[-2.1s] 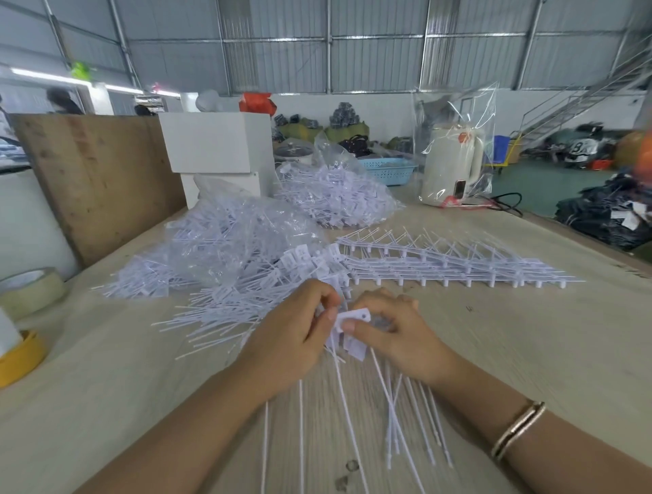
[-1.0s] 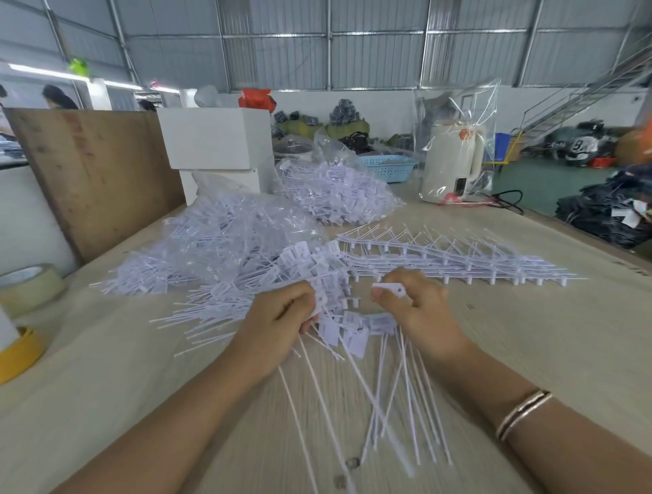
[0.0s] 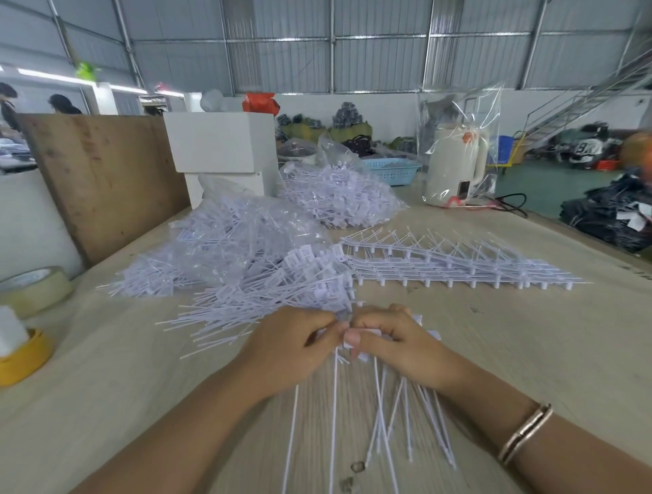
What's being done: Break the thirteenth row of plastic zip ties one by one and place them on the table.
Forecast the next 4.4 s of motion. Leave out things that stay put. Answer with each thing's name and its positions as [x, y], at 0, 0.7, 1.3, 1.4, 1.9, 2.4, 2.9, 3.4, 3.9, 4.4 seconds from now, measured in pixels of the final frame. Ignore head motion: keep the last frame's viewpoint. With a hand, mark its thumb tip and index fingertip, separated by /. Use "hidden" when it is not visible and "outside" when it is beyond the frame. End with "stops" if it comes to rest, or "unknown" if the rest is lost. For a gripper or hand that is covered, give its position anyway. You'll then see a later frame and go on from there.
short row of white zip ties: [334, 338] [345, 319] [316, 315] [318, 317] [337, 320] [351, 326] [349, 323] [335, 304] hidden hidden
bunch of loose white zip ties: [403, 387] [403, 387] [403, 387] [403, 387] [403, 387] [403, 387] [403, 387] [403, 387] [403, 387] [391, 362]
left hand: [346, 325]/[316, 349] [353, 297]/[349, 340] [325, 285]/[336, 321] [325, 281]/[323, 319] [334, 325]/[338, 335] [357, 313]/[339, 335] [346, 309]/[335, 327] [331, 286]/[338, 301] [385, 278]/[363, 269] [429, 365]/[361, 379]
right hand: [337, 331]/[350, 354] [351, 315]/[354, 340] [362, 300]/[365, 327] [363, 302]/[370, 328] [357, 297]/[353, 296] [354, 306]/[362, 333] [343, 325]/[348, 344] [369, 291]/[362, 320] [389, 278]/[381, 277] [420, 359]/[415, 381]

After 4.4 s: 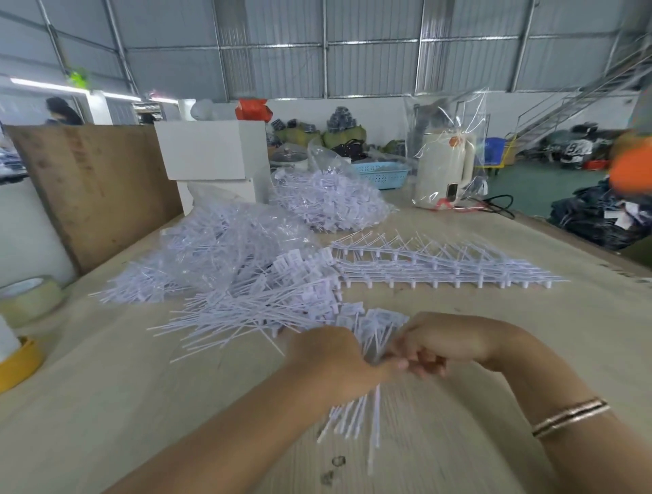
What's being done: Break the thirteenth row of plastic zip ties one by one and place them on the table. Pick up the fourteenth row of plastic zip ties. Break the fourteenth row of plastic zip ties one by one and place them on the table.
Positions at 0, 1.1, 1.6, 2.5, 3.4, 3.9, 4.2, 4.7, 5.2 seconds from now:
long row of white zip ties: hidden hidden hidden hidden [428, 292] [437, 316] [386, 311] [290, 342] [221, 362]
stack of white zip tie rows: [439, 266] [439, 266] [439, 266] [439, 266] [439, 266] [458, 267] [463, 265] [456, 270] [456, 270]
bunch of loose white zip ties: [365, 359] [276, 288] hidden hidden hidden hidden hidden hidden hidden
left hand: [409, 363]/[345, 377] [247, 291]/[264, 271] [299, 362]/[339, 294] [406, 340]/[433, 330] [392, 287]/[397, 282] [386, 284]/[400, 284] [368, 249]/[390, 251] [346, 323]/[339, 340] [336, 309]/[341, 334]
right hand: [400, 356]/[395, 377] [434, 279]/[412, 287] [397, 295]/[381, 299] [404, 284]/[397, 279] [408, 275]/[404, 291] [436, 291]/[420, 285] [458, 269]/[446, 292] [368, 298]/[382, 330] [335, 314]/[346, 339]

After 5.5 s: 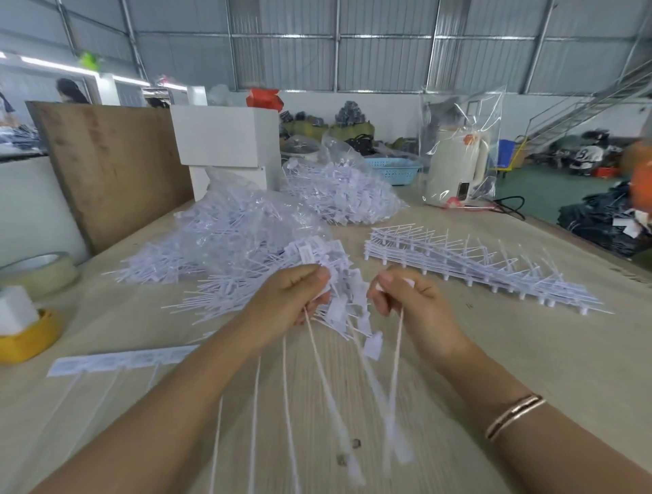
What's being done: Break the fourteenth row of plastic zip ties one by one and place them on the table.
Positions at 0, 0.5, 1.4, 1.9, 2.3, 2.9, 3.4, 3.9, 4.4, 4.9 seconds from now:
long row of white zip ties: [219, 344] [217, 343] [239, 339] [216, 341] [242, 332] [264, 330] [269, 327] [262, 327] [250, 329] [273, 326]
left hand: [328, 270]/[331, 304] [323, 312]/[346, 303] [338, 293]/[339, 327] [324, 301]/[322, 319] [335, 301]/[356, 289] [338, 290]/[333, 322] [339, 281]/[347, 317] [327, 284]/[324, 324] [344, 301]/[342, 283] [333, 294]/[320, 324]
right hand: [376, 273]/[374, 303] [360, 289]/[358, 308] [342, 303]/[341, 323] [341, 315]/[348, 317] [341, 303]/[359, 326] [352, 297]/[360, 327] [360, 281]/[346, 303] [375, 276]/[367, 301] [344, 295]/[348, 319] [342, 301]/[354, 325]

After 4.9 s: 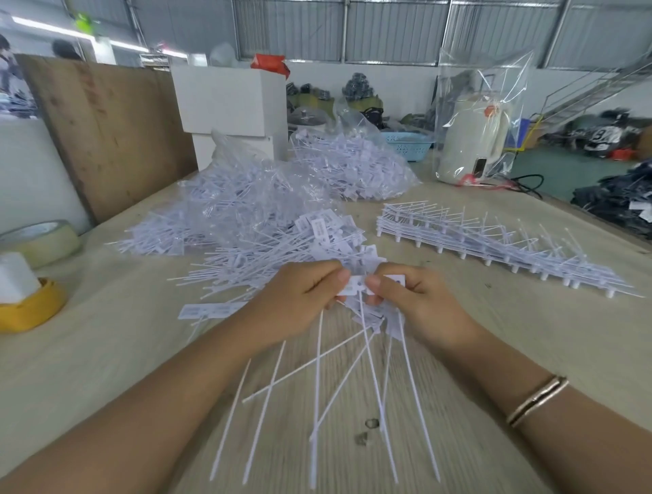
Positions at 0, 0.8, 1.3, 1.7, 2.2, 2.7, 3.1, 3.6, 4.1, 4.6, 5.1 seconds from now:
long row of white zip ties: [285, 300] [266, 303] [290, 302] [300, 303] [310, 296] [284, 298] [292, 296] [308, 299] [324, 287] [337, 297] [291, 284]
left hand: [350, 268]/[335, 299] [349, 284]/[337, 288] [349, 270]/[343, 284] [359, 272]/[336, 310] [354, 253]/[353, 289] [330, 264]/[328, 284] [336, 283]/[349, 272] [356, 285]/[329, 308] [358, 256]/[349, 288] [363, 266]/[372, 302] [322, 253]/[309, 281]
right hand: [359, 277]/[372, 301] [372, 275]/[372, 274] [360, 281]/[366, 303] [352, 282]/[368, 315] [374, 258]/[360, 280] [363, 276]/[371, 290] [344, 283]/[344, 301] [352, 286]/[363, 311] [364, 262]/[367, 286] [362, 282]/[366, 303] [371, 278]/[385, 297]

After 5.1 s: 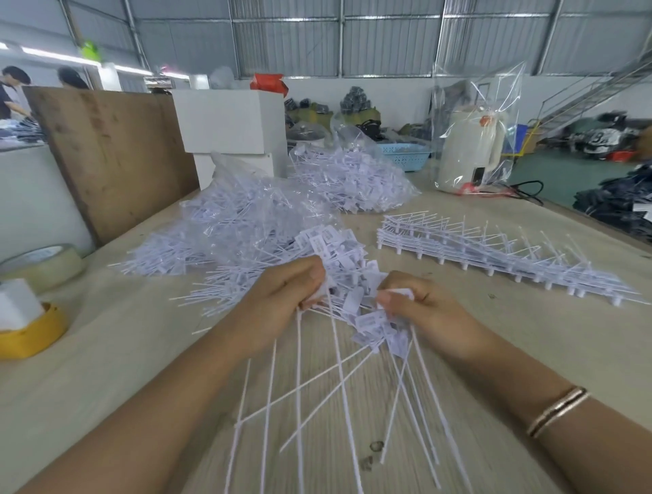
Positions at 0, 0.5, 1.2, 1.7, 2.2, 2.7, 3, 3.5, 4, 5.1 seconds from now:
long row of white zip ties: [290, 304] [312, 317] [339, 309] [301, 300] [340, 311] [351, 305] [354, 291] [337, 297] [341, 308] [365, 295]
left hand: [321, 271]/[308, 300] [345, 311]/[372, 266] [349, 292]/[344, 321] [310, 274]/[315, 276] [349, 304]/[366, 270] [353, 299]/[346, 320] [359, 277]/[356, 308] [356, 274]/[342, 301] [335, 302]/[352, 279] [351, 281]/[348, 326]
right hand: [371, 295]/[386, 314] [352, 304]/[356, 321] [359, 298]/[359, 315] [365, 292]/[372, 300] [347, 298]/[357, 320] [352, 301]/[358, 321] [369, 282]/[365, 301] [382, 283]/[376, 307] [374, 276]/[364, 286] [365, 286]/[358, 296]

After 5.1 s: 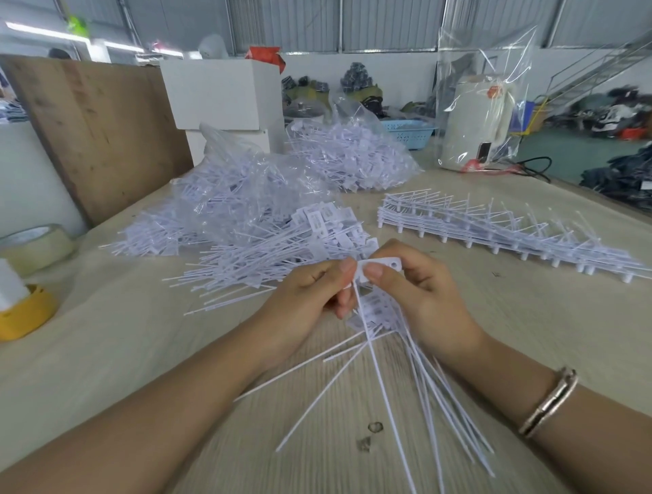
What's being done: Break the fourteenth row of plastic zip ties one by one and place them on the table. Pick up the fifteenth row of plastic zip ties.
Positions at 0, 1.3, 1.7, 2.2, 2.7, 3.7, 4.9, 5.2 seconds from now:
long row of white zip ties: hidden hidden hidden hidden hidden hidden [470, 238] [414, 251]
bunch of loose white zip ties: [385, 340] [383, 335] [358, 319] [334, 250] [301, 229] hidden hidden hidden
left hand: [349, 257]/[347, 304] [373, 312]/[304, 333] [373, 338]/[347, 330] [326, 260]/[316, 257] [298, 230]/[294, 187] [462, 313]/[480, 286] [435, 209]/[426, 216] [405, 177]/[412, 184]
right hand: [364, 262]/[357, 273] [406, 293]/[437, 351] [360, 292]/[359, 348] [452, 205]/[427, 245] [455, 207]/[429, 246] [496, 233]/[492, 226] [474, 225]/[468, 231] [499, 252]/[476, 242]

